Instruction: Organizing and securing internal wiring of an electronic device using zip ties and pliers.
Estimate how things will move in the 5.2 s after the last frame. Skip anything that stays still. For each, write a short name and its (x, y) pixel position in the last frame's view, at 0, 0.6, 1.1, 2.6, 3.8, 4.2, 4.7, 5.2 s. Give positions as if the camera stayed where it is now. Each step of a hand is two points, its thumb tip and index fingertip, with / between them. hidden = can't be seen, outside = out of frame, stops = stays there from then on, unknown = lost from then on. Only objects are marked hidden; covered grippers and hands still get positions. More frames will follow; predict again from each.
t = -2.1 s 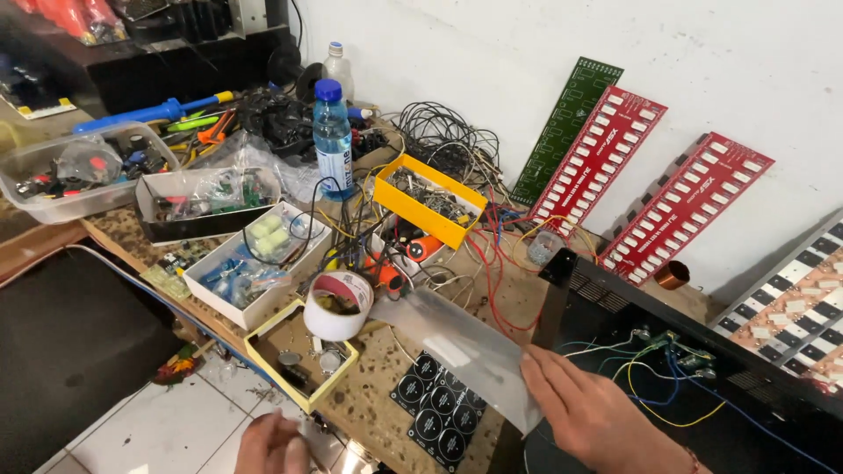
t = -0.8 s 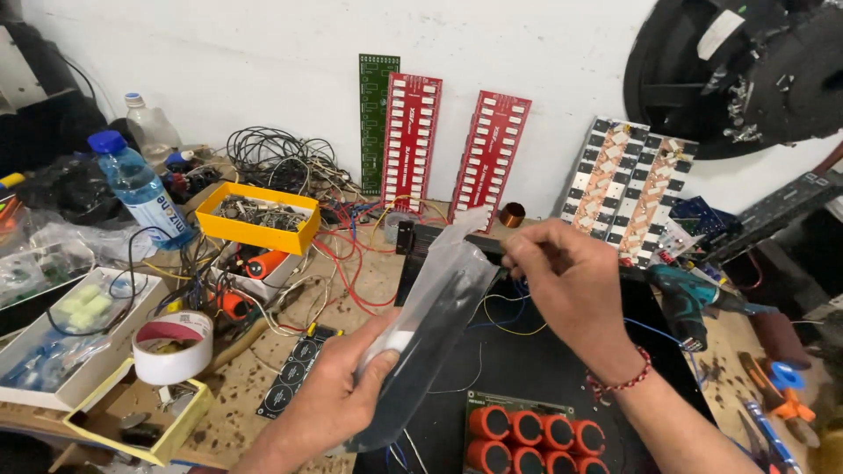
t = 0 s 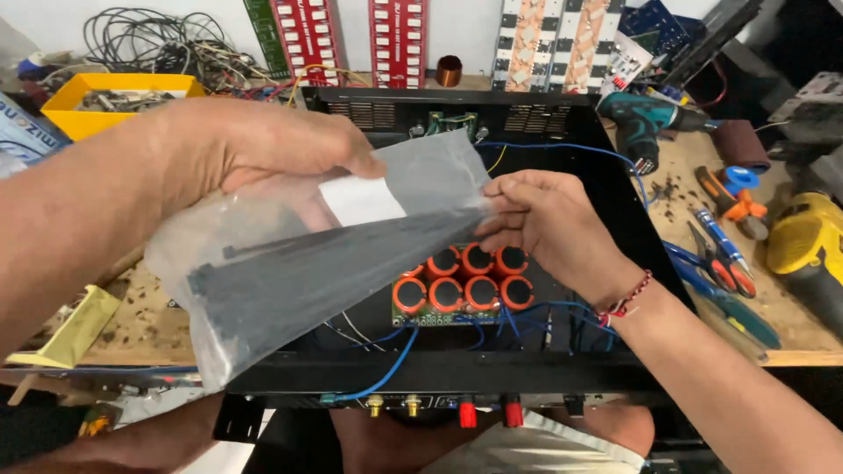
clear plastic bag of zip ties: (323, 257) (413, 145) (409, 23) (198, 212) (194, 162) (180, 160) (179, 156) (176, 173)
black zip tie: hidden hidden hidden (419, 203) (429, 208) (425, 213) (431, 157) (422, 147)
left hand: (374, 180)/(384, 213) (295, 108)/(320, 137) (49, 64)/outside (128, 207)/(149, 198) (112, 157)/(137, 134) (115, 156)/(128, 132) (111, 155)/(128, 136) (144, 212)/(167, 211)
right hand: (499, 184)/(482, 196) (524, 188)/(524, 187) (546, 144)/(544, 156) (502, 185)/(485, 184) (461, 177)/(456, 172) (436, 213)/(437, 218) (445, 160)/(443, 173) (443, 154)/(436, 161)

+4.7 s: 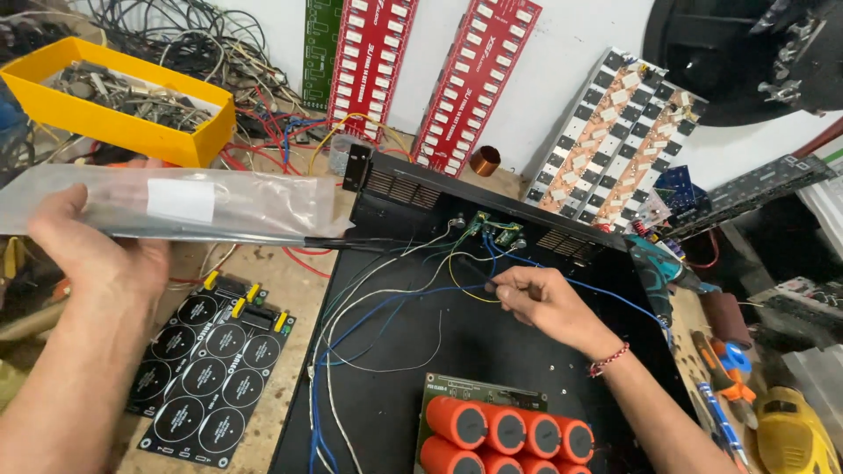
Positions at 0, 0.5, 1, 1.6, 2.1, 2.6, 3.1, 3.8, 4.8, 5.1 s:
clear plastic bag of zip ties: (178, 204) (167, 228) (167, 228) (149, 227) outside (172, 174) (256, 232) stops
black zip tie: hidden hidden hidden hidden hidden hidden (535, 252) (597, 207) (529, 262) (528, 263)
black zip tie: (490, 287) (491, 281) (534, 280) (443, 227) outside (615, 329) (592, 343) (585, 330) hidden hidden
left hand: (83, 191)/(115, 166) (118, 303)/(151, 300) (403, 274)/(416, 222) (267, 269)/(299, 202) (134, 12)/outside (96, 127)/(0, 91) (529, 199)/(523, 188) (588, 159)/(631, 149) (567, 255)/(580, 259) (568, 252)/(580, 257)
right hand: (499, 290)/(492, 302) (507, 291)/(494, 293) (508, 281)/(506, 289) (449, 243)/(446, 247) (732, 123)/(724, 148) (570, 333)/(560, 346) (550, 322)/(537, 340) (573, 296)/(554, 285) (523, 340)/(520, 342) (512, 354)/(519, 356)

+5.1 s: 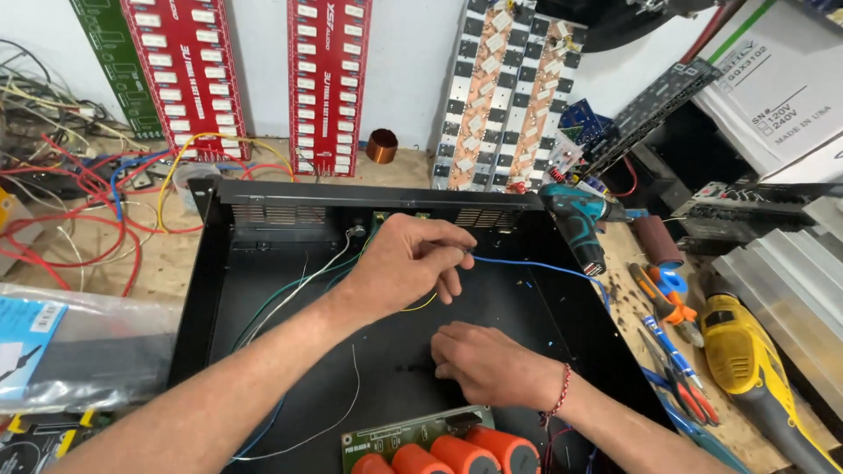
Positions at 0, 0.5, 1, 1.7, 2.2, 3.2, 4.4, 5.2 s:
black zip tie: (421, 276) (374, 315) (395, 328) (386, 281) (377, 290) (377, 276) (397, 272) (444, 292)
black zip tie: hidden (517, 315) (535, 366) (474, 277) (505, 250) (510, 245) (491, 249) (525, 300)
black zip tie: (441, 373) (462, 378) stops
left hand: (462, 251)/(478, 252) (439, 245)/(455, 233) (468, 259)/(478, 251) (435, 224)/(451, 203) (425, 202)/(444, 188) (428, 200)/(438, 182) (444, 224)/(458, 207) (477, 288)/(488, 272)
right hand: (444, 370)/(451, 369) (494, 285)/(483, 273) (491, 294)/(477, 263) (499, 310)/(482, 265) (519, 278)/(510, 244) (526, 271)/(517, 240) (511, 274)/(498, 245) (507, 290)/(507, 266)

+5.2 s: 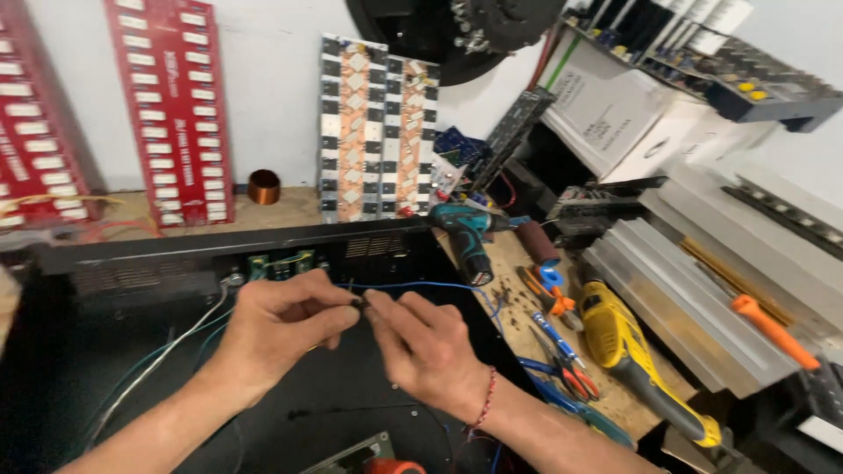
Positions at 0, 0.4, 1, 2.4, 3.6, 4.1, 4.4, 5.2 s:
black zip tie: (310, 329) (302, 339) (300, 335) (214, 336) (105, 385) (212, 199) (130, 180) (80, 251)
black zip tie: (389, 323) (383, 322) (376, 321) (334, 298) (257, 289) (233, 361) (173, 456) (161, 380)
black zip tie: (356, 411) (356, 411) (356, 411) (356, 411) (370, 382) (367, 317) (366, 403) (391, 299)
left hand: (343, 319)/(354, 301) (347, 324)/(354, 314) (340, 317)/(348, 314) (281, 295)/(294, 304) (291, 276)/(303, 265) (220, 206)/(222, 182) (148, 196)/(155, 167) (149, 217)/(93, 189)
right hand: (371, 316)/(367, 293) (368, 324)/(362, 297) (364, 315)/(354, 308) (355, 313)/(347, 321) (298, 396)/(300, 401) (318, 326)/(313, 318) (308, 342)/(272, 366) (354, 313)/(361, 344)

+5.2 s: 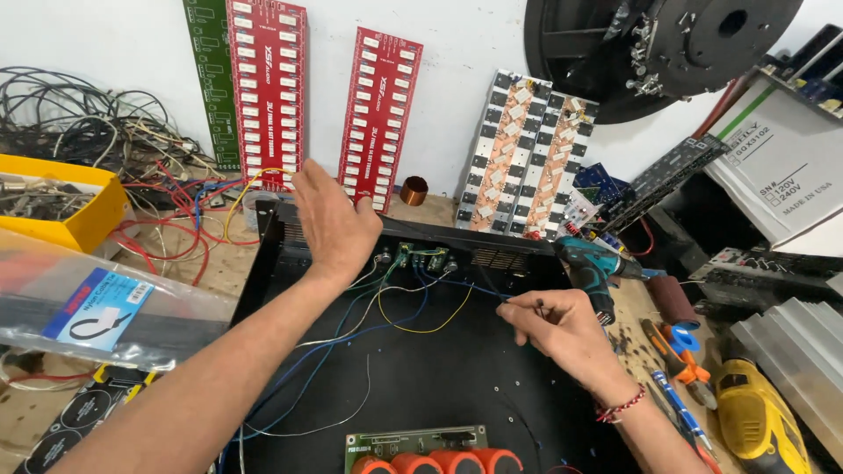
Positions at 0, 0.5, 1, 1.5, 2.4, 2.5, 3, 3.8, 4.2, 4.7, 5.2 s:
black zip tie: (345, 316) (445, 292) (461, 292) (456, 294) (461, 303) (462, 303) (465, 309) (466, 304) (466, 313) stops
black zip tie: (527, 305) (564, 305) (538, 334) (526, 296) (523, 300) (523, 300) (520, 310) (526, 309) (519, 318) (502, 316) (520, 319)
left hand: (366, 196)/(341, 170) (477, 288)/(471, 294) (490, 286)/(507, 278) (489, 291)/(497, 295) (493, 299)/(501, 303) (492, 300)/(502, 303) (495, 308)/(505, 314) (490, 305)/(512, 290) (489, 315)/(514, 302) (474, 304)/(510, 290) (488, 308)/(500, 318)
right hand: (499, 305)/(499, 333) (525, 298)/(517, 306) (513, 309)/(506, 280) (530, 301)/(518, 267) (535, 308)/(518, 295) (535, 308)/(517, 295) (521, 315)/(507, 303) (518, 313)/(510, 302) (503, 319)/(498, 314) stops

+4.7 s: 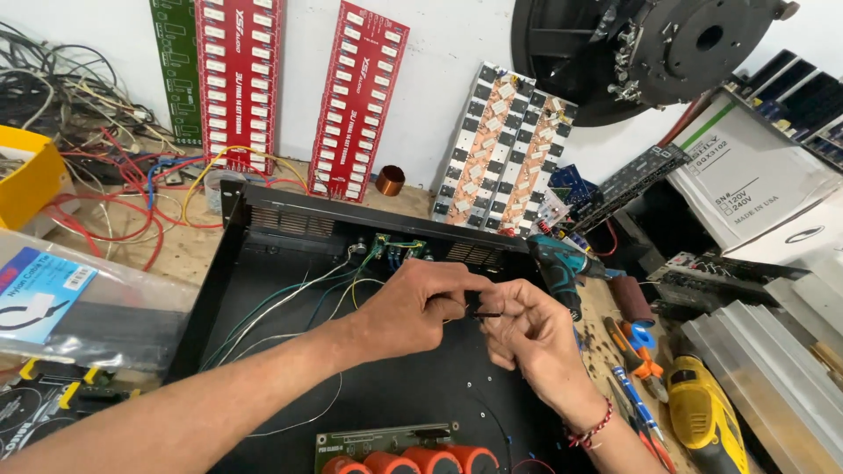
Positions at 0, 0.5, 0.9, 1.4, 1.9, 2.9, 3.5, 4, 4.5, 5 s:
circuit board with orange capacitors: (402, 453) (402, 453) (402, 453) (402, 453) outside (386, 416) (370, 436) (389, 432) stops
black zip tie: (445, 305) (445, 307) (430, 309) (344, 383) (318, 389) (246, 325) (337, 325) (326, 359) (320, 380) hidden
black zip tie: (490, 315) (507, 318) (499, 321) (416, 428) (400, 446) (408, 393) (448, 402) (475, 348) (478, 420) hidden
left hand: (458, 301)/(495, 287) (473, 306)/(484, 316) (448, 299)/(448, 317) (343, 368)/(321, 385) (271, 373)/(267, 378) (213, 200)/(238, 171) (299, 335)/(326, 340) (293, 373)/(313, 354) (270, 402)/(330, 369) outside
right hand: (490, 316)/(482, 311) (487, 317)/(483, 315) (485, 322)/(476, 317) outside/(451, 424) outside/(408, 431) (407, 454)/(410, 370) (381, 471)/(380, 378) (510, 369)/(488, 351) (504, 439)/(474, 430) outside

